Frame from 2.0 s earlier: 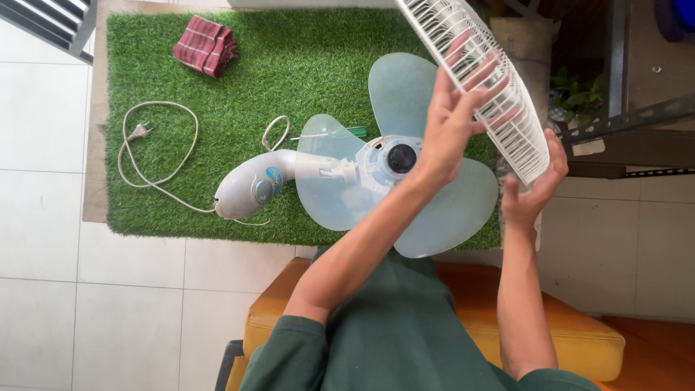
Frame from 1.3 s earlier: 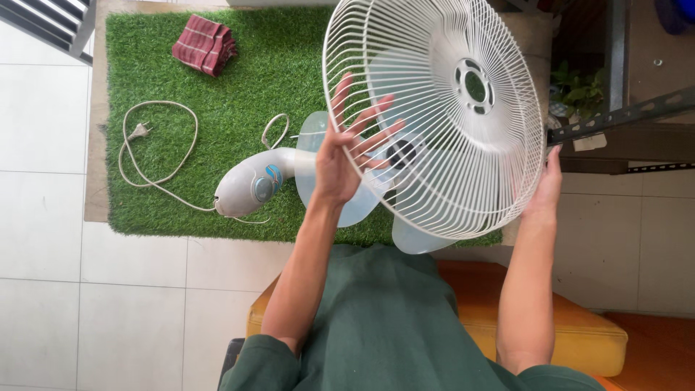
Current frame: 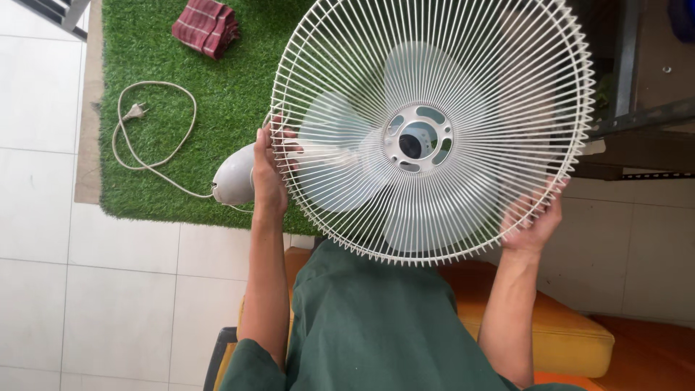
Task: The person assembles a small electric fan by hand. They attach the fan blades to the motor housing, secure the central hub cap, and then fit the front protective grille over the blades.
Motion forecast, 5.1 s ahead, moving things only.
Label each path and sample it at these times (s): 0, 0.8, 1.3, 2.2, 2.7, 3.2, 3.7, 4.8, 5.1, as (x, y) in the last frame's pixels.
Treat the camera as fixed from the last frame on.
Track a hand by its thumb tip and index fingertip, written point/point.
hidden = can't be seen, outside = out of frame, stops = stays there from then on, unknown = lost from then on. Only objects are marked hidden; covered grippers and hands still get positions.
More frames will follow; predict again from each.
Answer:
white wire fan grille: (429, 122) (414, 128) (442, 122) (403, 209) (358, 191) (397, 151) (457, 71) (451, 14) (461, 16)
translucent blue fan blades: (404, 150) (404, 150) (404, 150) (404, 150) (404, 150) (404, 150) (383, 120) (389, 128) (386, 129)
white fan motor housing: (271, 165) (271, 165) (271, 165) (271, 165) (271, 165) (271, 165) (271, 165) (269, 126) (268, 124)
black hub cap: (413, 142) (413, 142) (413, 142) (413, 142) (413, 142) hidden hidden (393, 129) (390, 134)
left hand: (258, 135)/(281, 119) (236, 153)/(262, 146) (221, 138)/(255, 128) (153, 20)/(191, 39) (183, 41)/(218, 52) (298, 52)/(318, 42) (393, 124)/(404, 92) (389, 151)/(403, 132) (387, 156)/(398, 138)
right hand: (563, 185)/(554, 190) (555, 204)/(547, 214) (605, 197)/(566, 180) (603, 164)/(592, 115) (548, 187)/(544, 138) (546, 209)/(571, 167) (552, 162)/(560, 135) (551, 38)/(536, 37) (570, 39)/(550, 43)

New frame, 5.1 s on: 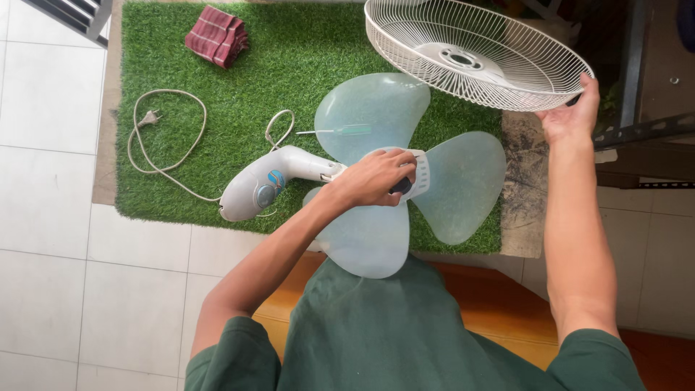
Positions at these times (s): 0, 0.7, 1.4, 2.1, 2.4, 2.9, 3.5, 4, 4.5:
white wire fan grille: (475, 54) (485, 73) (464, 90) (457, 93) stops
translucent blue fan blades: (396, 177) (390, 185) (381, 196) (393, 201) (390, 212) (386, 214) stops
white fan motor housing: (280, 172) (282, 174) (266, 168) (273, 173) (266, 177) (264, 178) (261, 176) stops
black hub cap: (400, 182) (393, 192) (386, 199) (398, 205) (396, 216) (392, 214) (390, 211) stops
left hand: (397, 197)/(408, 179) (395, 212)/(399, 196) (390, 215)/(393, 195) (398, 216)/(408, 191) (397, 219)/(406, 188) (403, 208)/(386, 176) (401, 200)/(375, 180) (402, 192)/(375, 181) (399, 193)/(372, 177)
right hand: (586, 76)/(566, 78) (584, 119)/(568, 108) (530, 146)/(547, 147) (422, 247)/(418, 240) (428, 236)/(395, 226) (393, 227)/(374, 213) (391, 216)/(373, 206) (390, 216)/(374, 207) (384, 216)/(370, 206)

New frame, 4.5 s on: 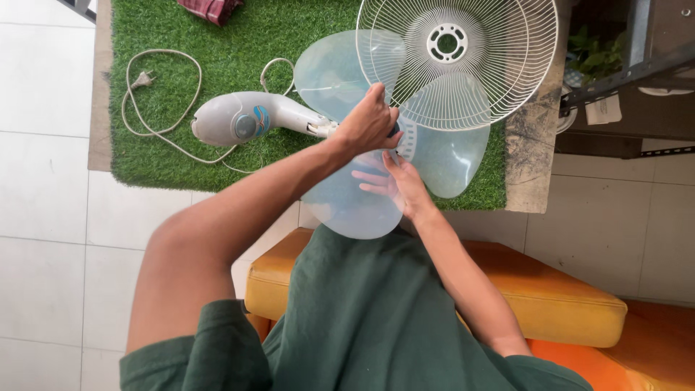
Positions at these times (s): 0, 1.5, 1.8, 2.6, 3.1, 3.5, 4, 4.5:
left hand: (402, 134)/(375, 117) (394, 138)/(372, 113) (394, 142)/(372, 117) (390, 150)/(359, 132) (397, 150)/(367, 132) (400, 150)/(368, 129) (406, 150)/(371, 123) (407, 148)/(373, 129)
right hand: (388, 152)/(373, 148) (389, 148)/(376, 146) (397, 155)/(407, 160) (376, 125)/(398, 110) (379, 127)/(395, 113) (383, 137)/(397, 111) (391, 141)/(405, 112) (390, 137)/(409, 117)

